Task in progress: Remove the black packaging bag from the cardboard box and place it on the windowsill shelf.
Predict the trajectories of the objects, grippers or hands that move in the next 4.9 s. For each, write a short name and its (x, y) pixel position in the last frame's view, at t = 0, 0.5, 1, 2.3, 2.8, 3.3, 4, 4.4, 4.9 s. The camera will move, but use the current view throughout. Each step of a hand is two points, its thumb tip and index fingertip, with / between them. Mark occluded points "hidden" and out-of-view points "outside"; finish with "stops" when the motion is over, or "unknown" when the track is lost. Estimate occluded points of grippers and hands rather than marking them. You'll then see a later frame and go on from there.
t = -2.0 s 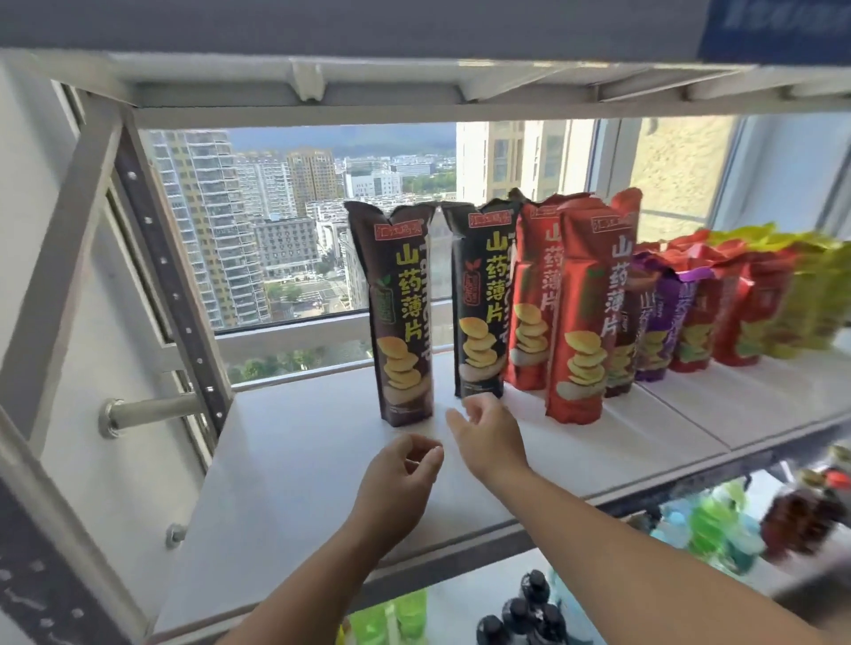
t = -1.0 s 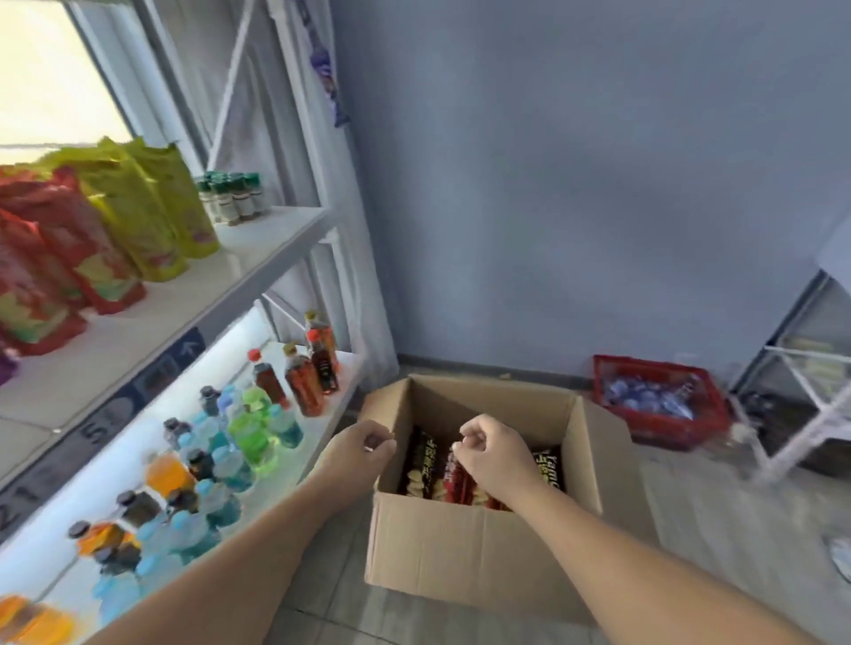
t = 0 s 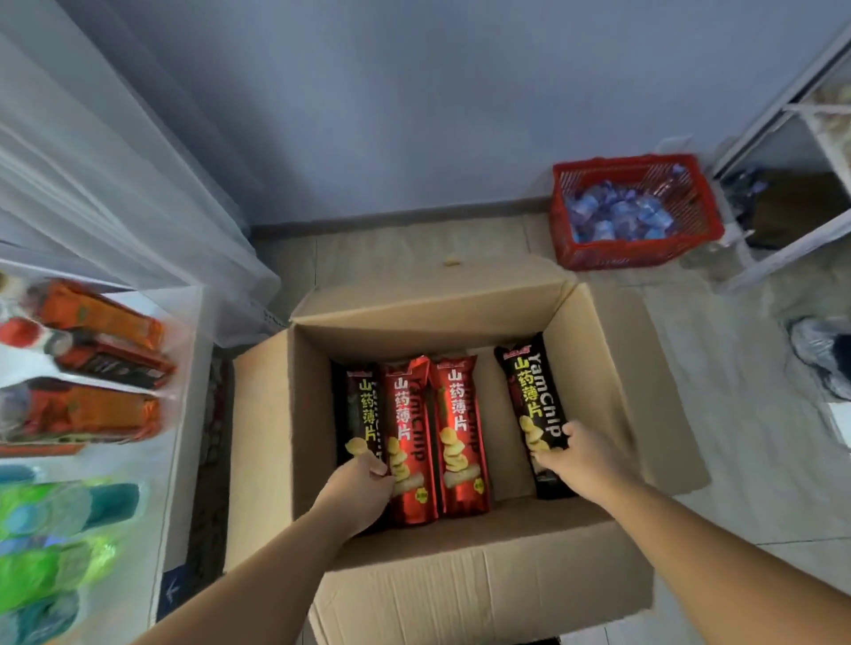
dark brown yam chip bag: (362, 436) (362, 435) (368, 443) (191, 289) hidden hidden hidden hidden hidden
black yam chip bag: (537, 412) (531, 409) (528, 413) (421, 243) hidden hidden hidden hidden hidden
left hand: (390, 475)/(388, 488) (386, 472)/(346, 456) (390, 478)/(352, 473) (246, 380)/(176, 364) unknown
right hand: (533, 452)/(553, 444) (516, 452)/(555, 428) (516, 453)/(550, 427) (416, 349)/(460, 259) unknown

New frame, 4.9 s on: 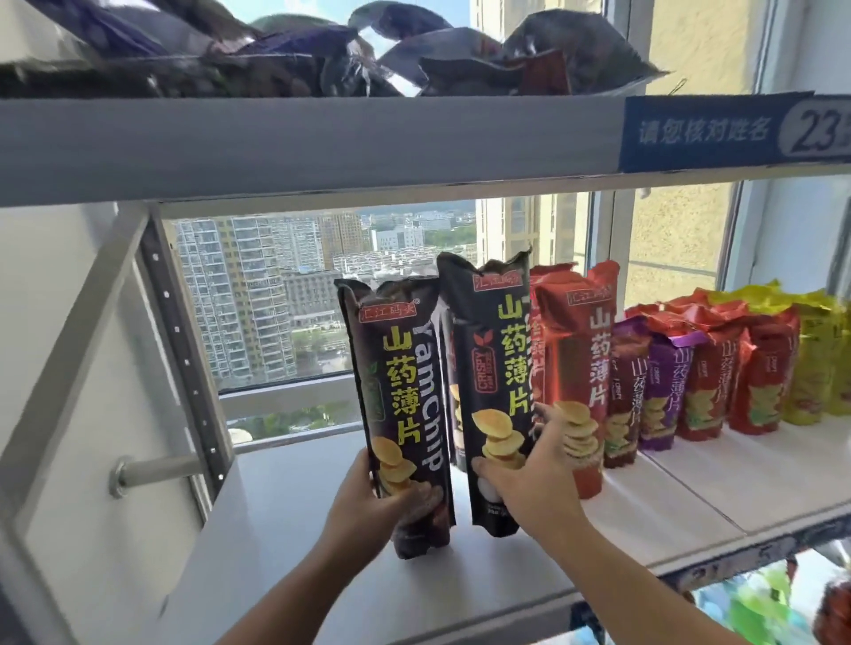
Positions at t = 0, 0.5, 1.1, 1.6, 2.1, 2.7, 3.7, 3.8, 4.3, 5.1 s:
left hand: (430, 489)/(405, 450) (418, 491)/(402, 457) (424, 499)/(386, 462) (430, 540)/(422, 530) outside outside outside outside outside outside
right hand: (477, 467)/(526, 409) (469, 461)/(508, 408) (488, 470)/(529, 441) (585, 504)/(589, 503) outside outside outside outside outside outside

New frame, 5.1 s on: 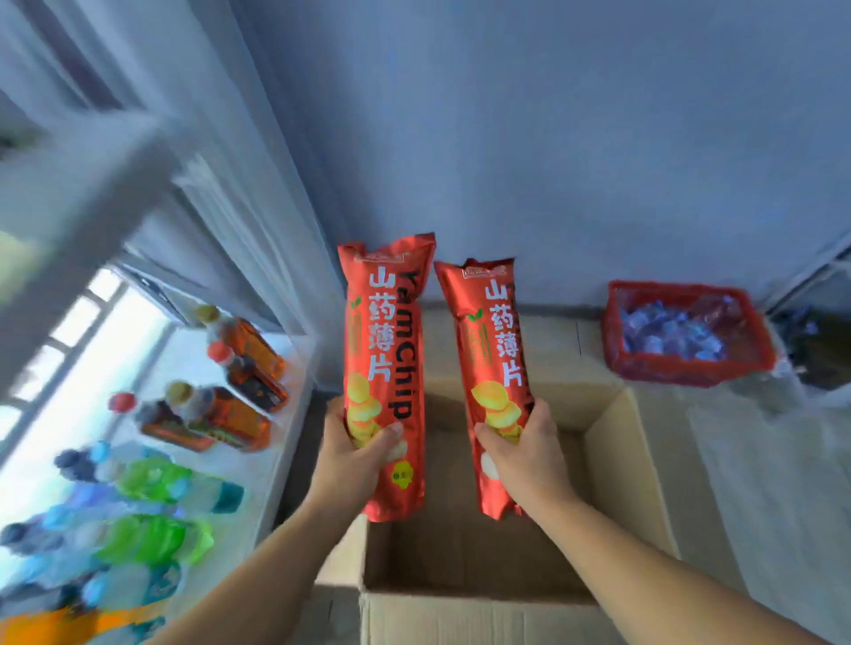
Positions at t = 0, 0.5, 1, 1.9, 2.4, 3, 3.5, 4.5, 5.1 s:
red yam chip bag: (386, 376) outside hidden hidden hidden hidden hidden hidden hidden
red yam chip bag: (492, 386) outside hidden hidden hidden hidden hidden hidden hidden
left hand: (407, 430)/(371, 418) (128, 288)/(18, 247) unknown
right hand: (476, 426)/(513, 405) (298, 175)/(395, 82) unknown

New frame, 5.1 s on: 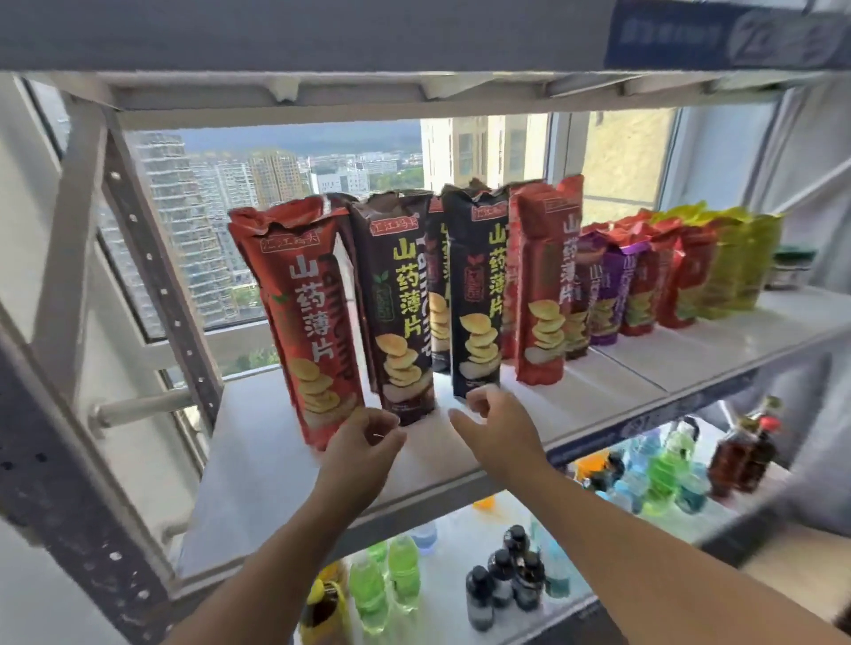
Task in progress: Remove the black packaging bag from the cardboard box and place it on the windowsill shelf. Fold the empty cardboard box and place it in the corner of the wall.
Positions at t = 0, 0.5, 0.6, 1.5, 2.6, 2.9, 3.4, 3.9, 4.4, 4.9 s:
cardboard box: (798, 572) (798, 572) (798, 572) (798, 572) outside outside outside outside outside outside
left hand: (401, 428)/(398, 425) (777, 483)/(768, 479) outside outside (850, 627)/(837, 622) outside outside/(812, 642) outside outside outside
right hand: (452, 411)/(465, 402) outside outside outside outside outside outside outside outside outside

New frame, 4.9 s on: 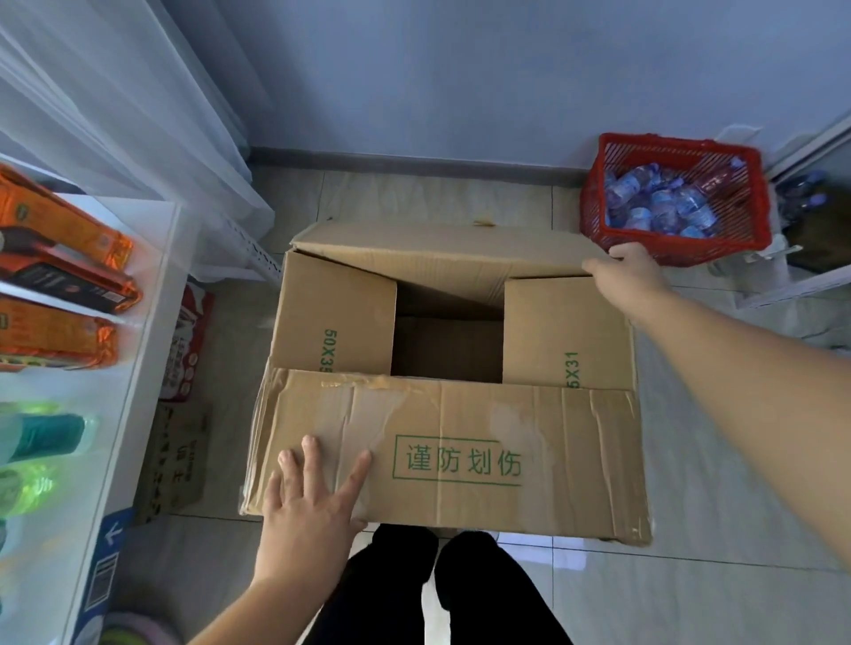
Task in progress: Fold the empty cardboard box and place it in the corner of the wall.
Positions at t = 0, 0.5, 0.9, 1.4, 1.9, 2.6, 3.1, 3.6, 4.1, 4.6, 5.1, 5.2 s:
cardboard box: (449, 379) (444, 368) (446, 372) (450, 375) (452, 373) (453, 377) (453, 377) (453, 377) (465, 369) (576, 254) (641, 34) (622, 28)
left hand: (352, 558)/(355, 473) (356, 538)/(355, 461) (367, 515)/(364, 442) (390, 517)/(367, 444) (387, 506)/(358, 442) (403, 542)/(391, 488) (474, 582)/(463, 566) (489, 550)/(441, 564) (324, 397)/(269, 402) (455, 332)/(422, 354) (570, 214)/(552, 232) (564, 217)/(548, 229)
right hand: (582, 260)/(597, 261) (598, 230)/(600, 236) (669, 222)/(604, 263) (570, 386)/(605, 319) (585, 390)/(598, 341) (623, 421)/(624, 384) (671, 432)/(654, 401) (623, 378)/(635, 371) (593, 355)/(617, 383) (726, 152)/(723, 177) outside outside

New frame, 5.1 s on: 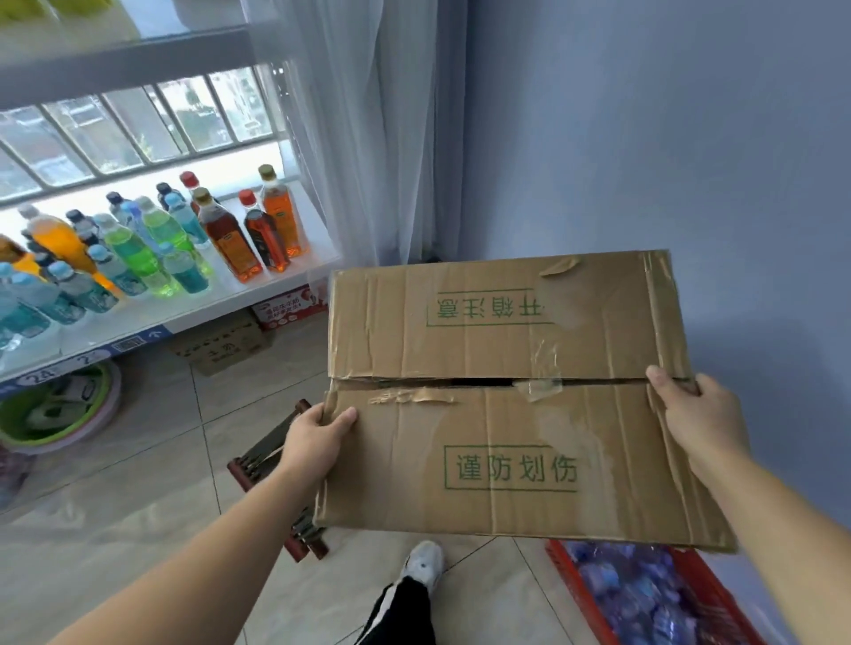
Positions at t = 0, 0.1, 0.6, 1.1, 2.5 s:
cardboard box: (512, 392) (511, 381) (467, 325) (453, 298) (432, 357)
left hand: (356, 408)/(353, 411) (358, 409)/(356, 409) (362, 356)/(362, 366) (360, 309)/(354, 334) (375, 365)/(364, 385)
right hand: (653, 364)/(661, 394) (640, 345)/(649, 374) (560, 266)/(571, 286) (525, 235)/(529, 247) (481, 321)/(491, 328)

